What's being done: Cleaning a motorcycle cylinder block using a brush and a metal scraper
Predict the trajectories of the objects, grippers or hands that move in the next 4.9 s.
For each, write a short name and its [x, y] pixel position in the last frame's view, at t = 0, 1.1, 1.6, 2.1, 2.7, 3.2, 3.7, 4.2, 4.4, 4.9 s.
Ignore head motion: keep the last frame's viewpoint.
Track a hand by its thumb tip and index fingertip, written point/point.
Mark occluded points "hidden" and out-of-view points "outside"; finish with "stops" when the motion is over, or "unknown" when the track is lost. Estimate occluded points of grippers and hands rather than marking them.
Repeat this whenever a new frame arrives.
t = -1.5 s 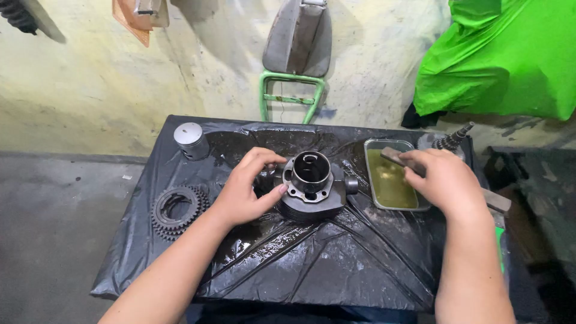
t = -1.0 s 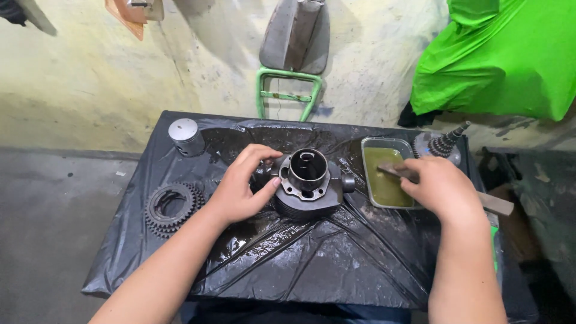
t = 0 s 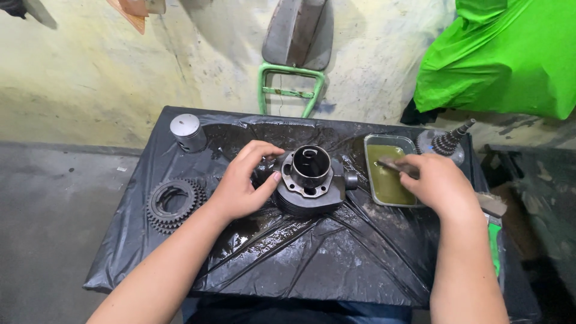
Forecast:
long wooden-handled brush: [437, 183] [422, 180] [408, 196] [408, 195] [411, 199] [394, 206] [361, 221] [354, 212] stops
right hand: [403, 177]/[399, 164] [399, 176]/[387, 163] [379, 200]/[366, 183] [375, 198]/[364, 182] [380, 206]/[367, 190] [381, 204]/[376, 178] [355, 201]/[360, 183] [350, 226]/[353, 179] [350, 227]/[356, 196] [347, 230]/[357, 199]

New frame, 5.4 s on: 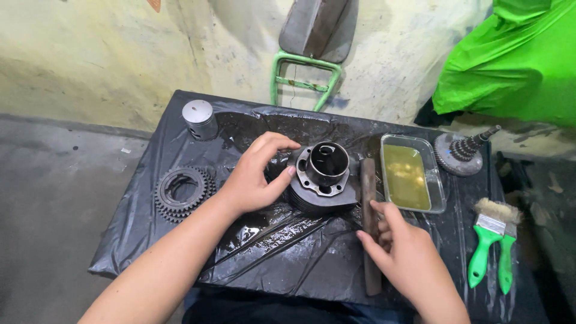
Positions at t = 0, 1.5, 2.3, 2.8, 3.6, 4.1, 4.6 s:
long wooden-handled brush: [370, 225] [373, 224] [369, 203] [369, 206] [379, 246] [373, 228] [371, 223]
right hand: [361, 239]/[370, 209] [363, 246]/[374, 202] [355, 223]/[372, 182] [356, 225]/[370, 185] [367, 265]/[379, 229] [362, 248]/[372, 206] [359, 241]/[370, 203]

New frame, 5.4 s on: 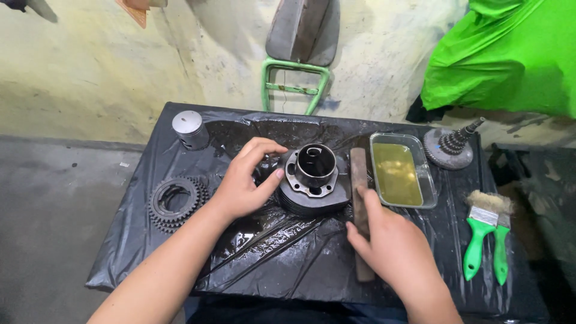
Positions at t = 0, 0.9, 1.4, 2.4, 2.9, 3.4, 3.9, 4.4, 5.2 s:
long wooden-handled brush: [361, 213] [361, 226] [360, 208] [361, 200] [361, 213] [370, 237] [368, 234] [363, 219] [373, 239]
right hand: [350, 228]/[360, 194] [348, 239]/[362, 207] [349, 222]/[360, 190] [350, 215]/[360, 178] [349, 225]/[362, 195] [359, 248]/[372, 221] [357, 247]/[364, 212] [351, 232]/[359, 195] [364, 259]/[369, 221]

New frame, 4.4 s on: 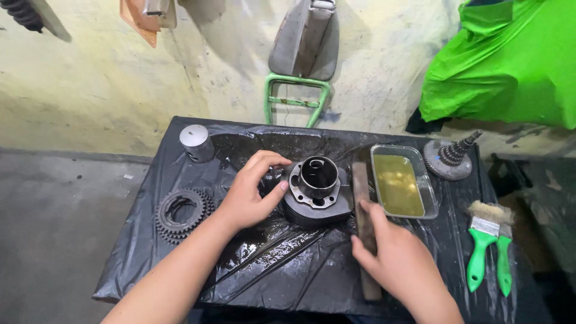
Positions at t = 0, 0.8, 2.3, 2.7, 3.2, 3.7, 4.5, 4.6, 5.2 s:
long wooden-handled brush: [365, 229] [376, 249] [365, 231] [368, 243] [362, 216] [362, 211] [362, 213] [363, 231] [362, 215]
right hand: [354, 242]/[361, 205] [367, 269]/[372, 231] [355, 243]/[364, 209] [358, 257]/[367, 223] [352, 230]/[362, 197] [350, 224]/[361, 193] [350, 227]/[361, 195] [353, 244]/[362, 212] [352, 230]/[362, 196]

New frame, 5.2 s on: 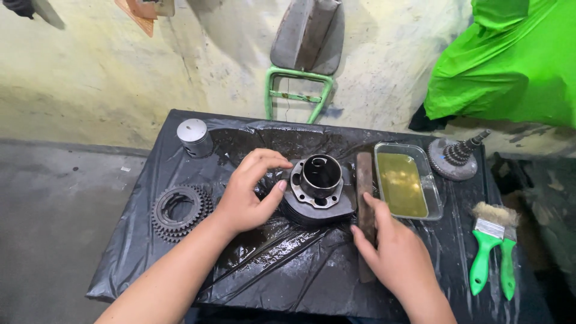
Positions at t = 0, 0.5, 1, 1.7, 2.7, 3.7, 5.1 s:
black finned motorcycle cylinder block: [320, 192] [320, 191] [321, 189] [321, 186] [321, 180] [323, 175] [327, 169]
long wooden-handled brush: [365, 216] [369, 230] [378, 234] [374, 244] [418, 222] [373, 213] [374, 209]
left hand: [282, 180]/[289, 167] [310, 202]/[300, 153] [330, 196]/[317, 156] [329, 188]/[316, 149] [329, 168]/[318, 138] [332, 156]/[323, 136] [334, 147]/[317, 129]
right hand: [354, 232]/[365, 196] [360, 245]/[368, 210] [371, 248]/[382, 207] [364, 261]/[373, 222] [407, 223]/[412, 201] [365, 227]/[372, 194] [362, 234]/[373, 192]

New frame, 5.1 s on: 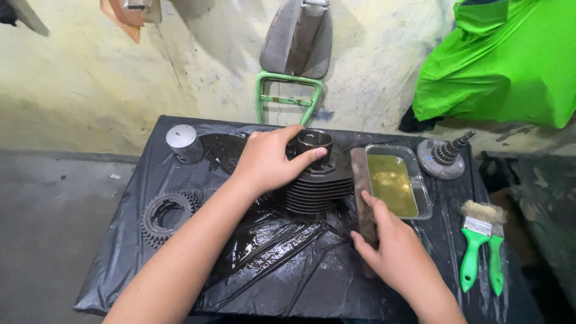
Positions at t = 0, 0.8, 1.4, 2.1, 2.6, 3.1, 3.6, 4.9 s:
long wooden-handled brush: [364, 212] [371, 236] [362, 214] [361, 213] [362, 193] [372, 238] [364, 199] [363, 199]
left hand: [323, 151]/[306, 133] [322, 153]/[309, 136] [318, 143]/[304, 134] [321, 147]/[308, 135] [321, 148]/[307, 132] [318, 141]/[305, 131] [317, 142]/[306, 131] [323, 150]/[309, 131]
right hand: [354, 237]/[363, 195] [362, 257]/[367, 216] [354, 238]/[361, 199] [352, 236]/[362, 196] [353, 214]/[359, 175] [366, 262]/[369, 222] [355, 221]/[362, 190] [356, 221]/[362, 191]

